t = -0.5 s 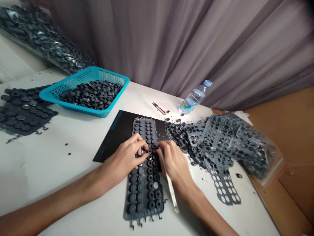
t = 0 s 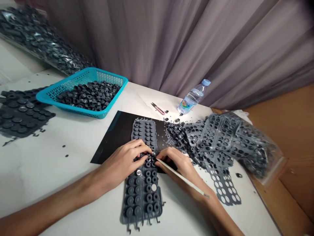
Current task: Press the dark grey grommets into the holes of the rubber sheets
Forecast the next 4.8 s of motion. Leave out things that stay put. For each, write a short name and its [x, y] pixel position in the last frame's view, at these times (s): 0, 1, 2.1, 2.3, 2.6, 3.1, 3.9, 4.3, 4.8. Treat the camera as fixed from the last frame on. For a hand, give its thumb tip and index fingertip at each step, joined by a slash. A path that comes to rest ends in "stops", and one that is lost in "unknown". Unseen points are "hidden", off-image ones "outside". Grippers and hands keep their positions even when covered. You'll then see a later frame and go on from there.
long dark grey rubber grommet sheet: [143, 168] [143, 170] [143, 174] [143, 175] [143, 174] [144, 175] stops
thin white pick tool: [182, 178] [178, 175] [176, 170] [174, 172] [172, 171] [177, 164] [178, 174] [175, 173] [174, 169]
left hand: [147, 155]/[152, 155] [145, 153]/[148, 152] [142, 151]/[142, 154] [144, 150]/[145, 149] [145, 150]/[146, 150] [145, 151]/[146, 149] [149, 151]/[152, 148] [149, 152]/[152, 149] [144, 149]/[146, 147]
right hand: [159, 162]/[159, 161] [159, 154]/[158, 149] [159, 151]/[158, 145] [153, 157]/[154, 155] [153, 154]/[152, 151] [166, 144]/[165, 139] [158, 155]/[157, 151] [166, 146]/[164, 142] [155, 152]/[155, 150]

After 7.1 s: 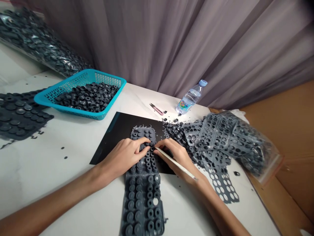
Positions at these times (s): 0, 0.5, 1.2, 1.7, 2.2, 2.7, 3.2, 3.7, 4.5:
thin white pick tool: [176, 163] [172, 169] [176, 167] [172, 170] [176, 161] [171, 164] [167, 162] [168, 154] [165, 163]
right hand: [157, 151]/[156, 148] [154, 148]/[153, 145] [157, 152]/[156, 150] [155, 149]/[153, 146] [158, 146]/[158, 143] [150, 151]/[151, 149] [160, 140]/[159, 136] [150, 144]/[152, 143] [149, 144]/[148, 141]

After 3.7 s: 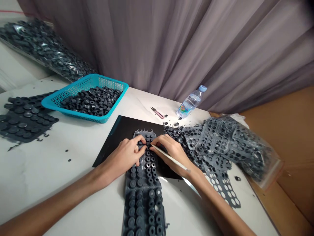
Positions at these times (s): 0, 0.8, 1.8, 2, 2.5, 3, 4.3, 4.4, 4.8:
thin white pick tool: [170, 158] [167, 167] [175, 161] [175, 160] [175, 159] [171, 164] [167, 151] stops
left hand: [146, 147]/[147, 145] [146, 147]/[149, 144] [151, 143]/[153, 142] [150, 142]/[151, 141] [150, 143]/[152, 142] [151, 143]/[152, 141] [147, 137]/[148, 136] stops
right hand: [152, 148]/[153, 147] [151, 148]/[150, 145] [157, 150]/[157, 148] [157, 148]/[158, 147] [157, 148]/[157, 146] [156, 146]/[154, 143] [151, 143]/[153, 140] [151, 143]/[153, 141] [150, 142]/[150, 138]

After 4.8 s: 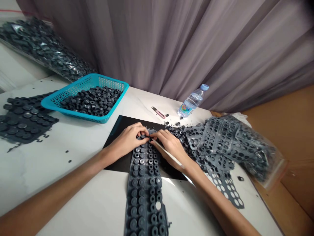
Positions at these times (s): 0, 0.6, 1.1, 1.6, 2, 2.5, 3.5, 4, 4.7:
thin white pick tool: [167, 153] [169, 144] [170, 146] [167, 146] [175, 146] [172, 146] [174, 148] [179, 144] [175, 152]
right hand: [151, 142]/[151, 139] [157, 136]/[157, 133] [153, 140]/[154, 137] [159, 131]/[158, 127] [158, 138]/[158, 137] [157, 138]/[155, 135] [158, 139]/[158, 138] [166, 132]/[165, 128] [159, 143]/[158, 141]

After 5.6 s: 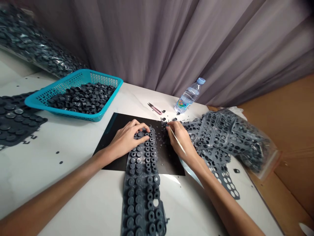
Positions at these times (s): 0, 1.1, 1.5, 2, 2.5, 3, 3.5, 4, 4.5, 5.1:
thin white pick tool: [177, 140] [157, 143] [162, 137] [160, 140] [158, 146] [161, 144] [159, 148] [169, 145] [160, 154] [160, 153]
left hand: [148, 137]/[148, 132] [139, 131]/[140, 129] [139, 131]/[140, 129] [139, 131]/[139, 129] [139, 132]/[139, 129] [138, 129]/[139, 129] [139, 135]/[139, 133] [139, 133]/[139, 132] [138, 138]/[139, 136] [138, 139]/[139, 136]
right hand: [167, 127]/[166, 125] [141, 136]/[139, 132] [150, 125]/[149, 123] [143, 136]/[143, 134] [144, 131]/[141, 128] [145, 135]/[146, 133] [142, 139]/[140, 136] [153, 132]/[153, 129] [142, 144]/[143, 141] [142, 144]/[143, 142]

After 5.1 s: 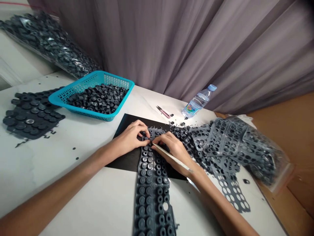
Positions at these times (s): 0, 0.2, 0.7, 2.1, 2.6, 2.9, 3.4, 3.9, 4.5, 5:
thin white pick tool: [172, 157] [172, 157] [173, 157] [171, 158] [180, 153] [175, 154] [167, 155] [173, 151] [169, 161] [170, 162]
right hand: [154, 146]/[154, 144] [154, 146]/[154, 144] [161, 136]/[159, 133] [154, 145]/[154, 143] [168, 134]/[167, 131] [162, 137]/[162, 132] [151, 144]/[150, 144] [164, 133]/[163, 130] [151, 149]/[150, 148] [150, 150]/[150, 149]

